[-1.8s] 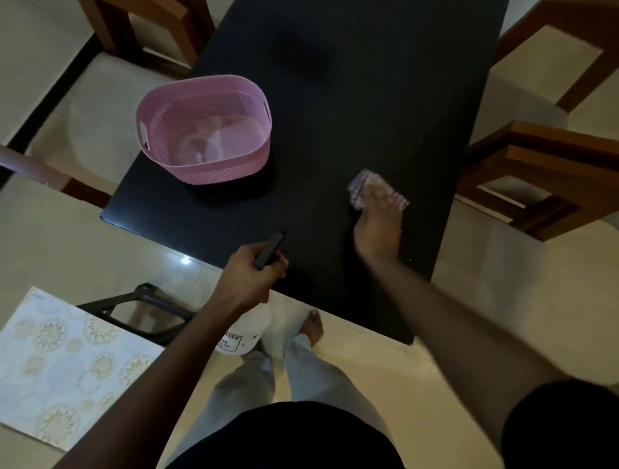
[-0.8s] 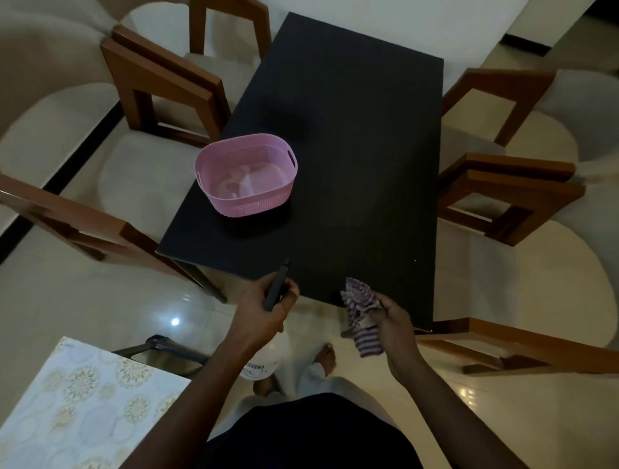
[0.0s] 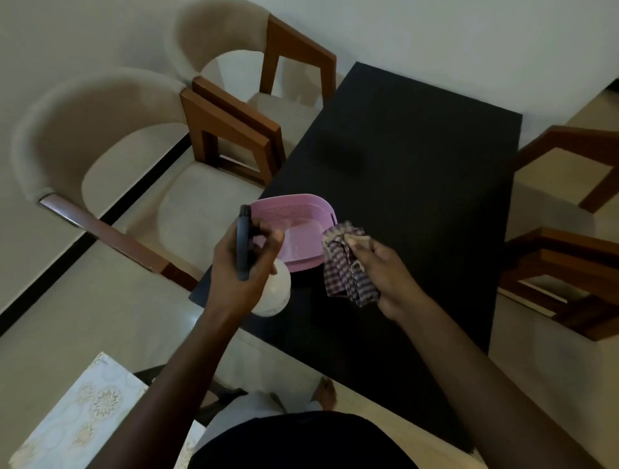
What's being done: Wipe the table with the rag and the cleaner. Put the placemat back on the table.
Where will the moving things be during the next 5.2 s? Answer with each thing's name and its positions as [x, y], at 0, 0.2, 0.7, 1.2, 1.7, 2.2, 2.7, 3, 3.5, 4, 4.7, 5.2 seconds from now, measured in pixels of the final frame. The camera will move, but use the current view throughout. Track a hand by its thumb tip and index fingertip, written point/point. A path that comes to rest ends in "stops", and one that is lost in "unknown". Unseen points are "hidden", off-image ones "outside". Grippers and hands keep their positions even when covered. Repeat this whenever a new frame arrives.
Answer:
checkered rag: [346, 265] [325, 237] [307, 244] [308, 244] [301, 240] [304, 232] stops
white spray bottle with black nozzle: [265, 280] [262, 243] [264, 231] [269, 231] [265, 235] stops
white placemat with gold circles: [97, 421] [97, 421] [97, 421] [97, 421] [97, 421] [97, 421] [97, 421] [97, 421] [134, 441] [116, 445] [245, 314] [417, 303]
left hand: [280, 233]/[271, 228] [273, 201]/[265, 195] [278, 208]/[266, 198] [282, 225]/[270, 203] [248, 235]/[240, 204] [185, 332]/[174, 310] outside outside outside outside [143, 368]/[142, 354] [353, 300]/[362, 292]
right hand: [348, 242]/[342, 241] [323, 206]/[319, 211] [292, 215]/[289, 220] [297, 219]/[296, 210] [295, 216]/[293, 205] [215, 299]/[205, 283] [114, 467]/[115, 448] [125, 452]/[130, 427] [146, 425]/[162, 398] [139, 423]/[136, 408] [321, 332]/[327, 304] [492, 325]/[491, 309]

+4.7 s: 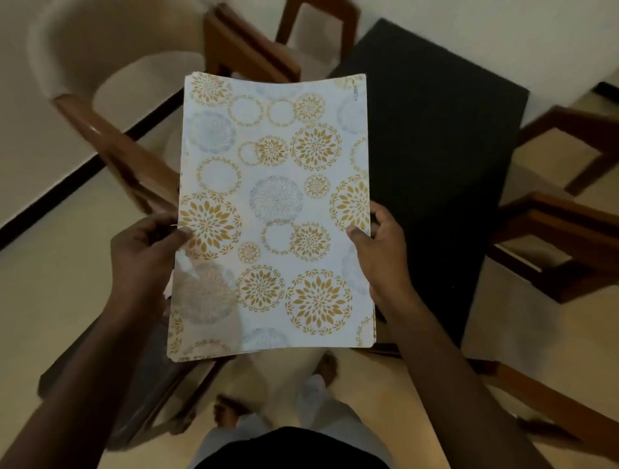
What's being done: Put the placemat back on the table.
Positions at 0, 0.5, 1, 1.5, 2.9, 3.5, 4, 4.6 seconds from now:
checkered rag: [324, 165] [324, 165] [324, 165] [324, 165] [243, 186] [94, 322] [119, 348] [127, 346]
white spray bottle with black nozzle: [290, 158] [290, 158] [290, 158] [290, 158] [190, 194] [13, 372] [53, 394] [39, 402]
pink plastic basket: [308, 160] [308, 160] [308, 160] [308, 160] [216, 181] [41, 347] [77, 372] [61, 382]
white placemat with gold circles: [275, 213] [416, 231] [403, 246] [407, 242] stops
left hand: [188, 232]/[189, 218] [374, 215]/[383, 208] [362, 224]/[373, 222] [302, 208]/[309, 205] [154, 208]/[156, 197] outside [41, 425]/[30, 418] [10, 409]/[10, 398]
right hand: [351, 225]/[357, 202] [493, 250]/[494, 237] [471, 269]/[470, 262] [433, 216]/[437, 207] [266, 156]/[259, 152] [107, 300]/[97, 302] [137, 330]/[126, 333] [128, 337]/[127, 328]

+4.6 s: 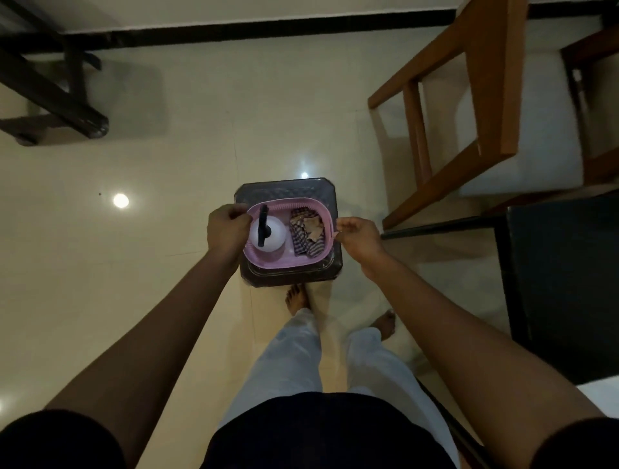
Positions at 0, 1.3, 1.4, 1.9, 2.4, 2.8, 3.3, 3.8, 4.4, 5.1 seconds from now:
pink plastic basket: [288, 233] [501, 359] [501, 359] hidden hidden hidden hidden hidden hidden hidden
white placemat with gold circles: [602, 396] outside [618, 411] outside outside outside outside outside outside outside
left hand: [251, 219]/[256, 210] outside outside outside outside outside outside outside outside outside
right hand: [336, 236]/[337, 225] outside outside outside outside outside outside outside stops

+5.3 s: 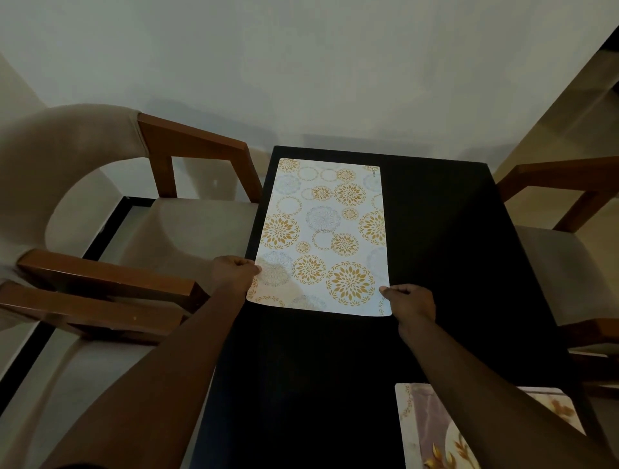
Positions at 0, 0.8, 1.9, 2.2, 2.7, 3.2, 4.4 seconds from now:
purple floral placemat: [498, 437] [498, 437] outside outside outside [505, 338] [477, 248]
left hand: [259, 269]/[254, 269] [260, 286]/[249, 275] outside outside outside [431, 382]/[437, 358] [411, 292]/[410, 284]
right hand: [377, 288]/[387, 291] [380, 285]/[386, 286] outside outside outside [610, 458]/[595, 440] [539, 317]/[542, 318]

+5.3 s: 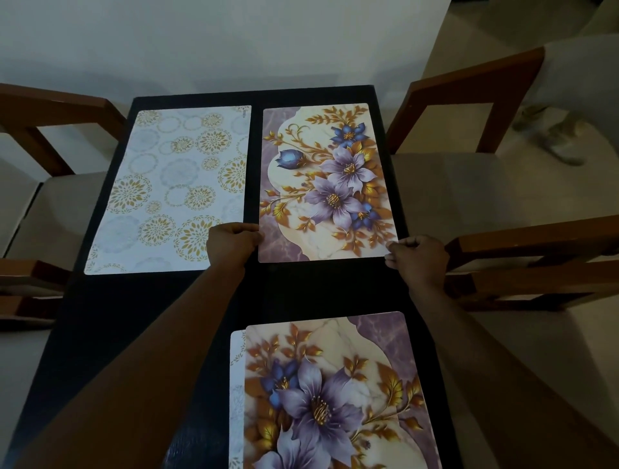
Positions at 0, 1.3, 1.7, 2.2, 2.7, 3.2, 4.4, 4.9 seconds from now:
purple floral placemat: [334, 401] [349, 416] [350, 424] [344, 450] [171, 431] [166, 412] [150, 425] [140, 436]
left hand: [261, 238]/[259, 229] outside outside outside outside outside outside outside
right hand: [391, 245]/[393, 246] outside outside outside outside outside outside outside

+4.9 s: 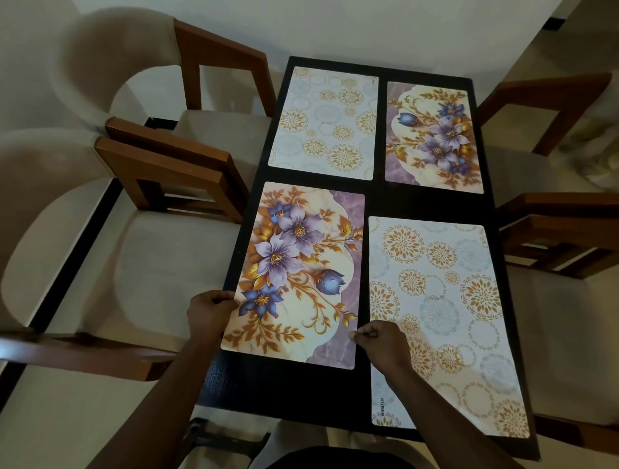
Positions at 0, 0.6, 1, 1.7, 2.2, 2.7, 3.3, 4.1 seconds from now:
white placemat with gold circles: [440, 318] [440, 318] [440, 318] [440, 318] [440, 318] [431, 319] [444, 304] [429, 286]
left hand: [234, 302]/[235, 298] [233, 306]/[235, 300] [234, 305]/[235, 300] [235, 305]/[235, 300] [325, 340]/[326, 332] [388, 378]/[390, 376] [393, 337]/[395, 333] [378, 321]/[380, 319]
right hand: [350, 333]/[356, 337] [350, 334]/[356, 338] [350, 333]/[355, 338] [350, 334]/[357, 339] [436, 348]/[440, 341] [511, 394]/[520, 377] [537, 373]/[532, 367] [506, 348]/[515, 349]

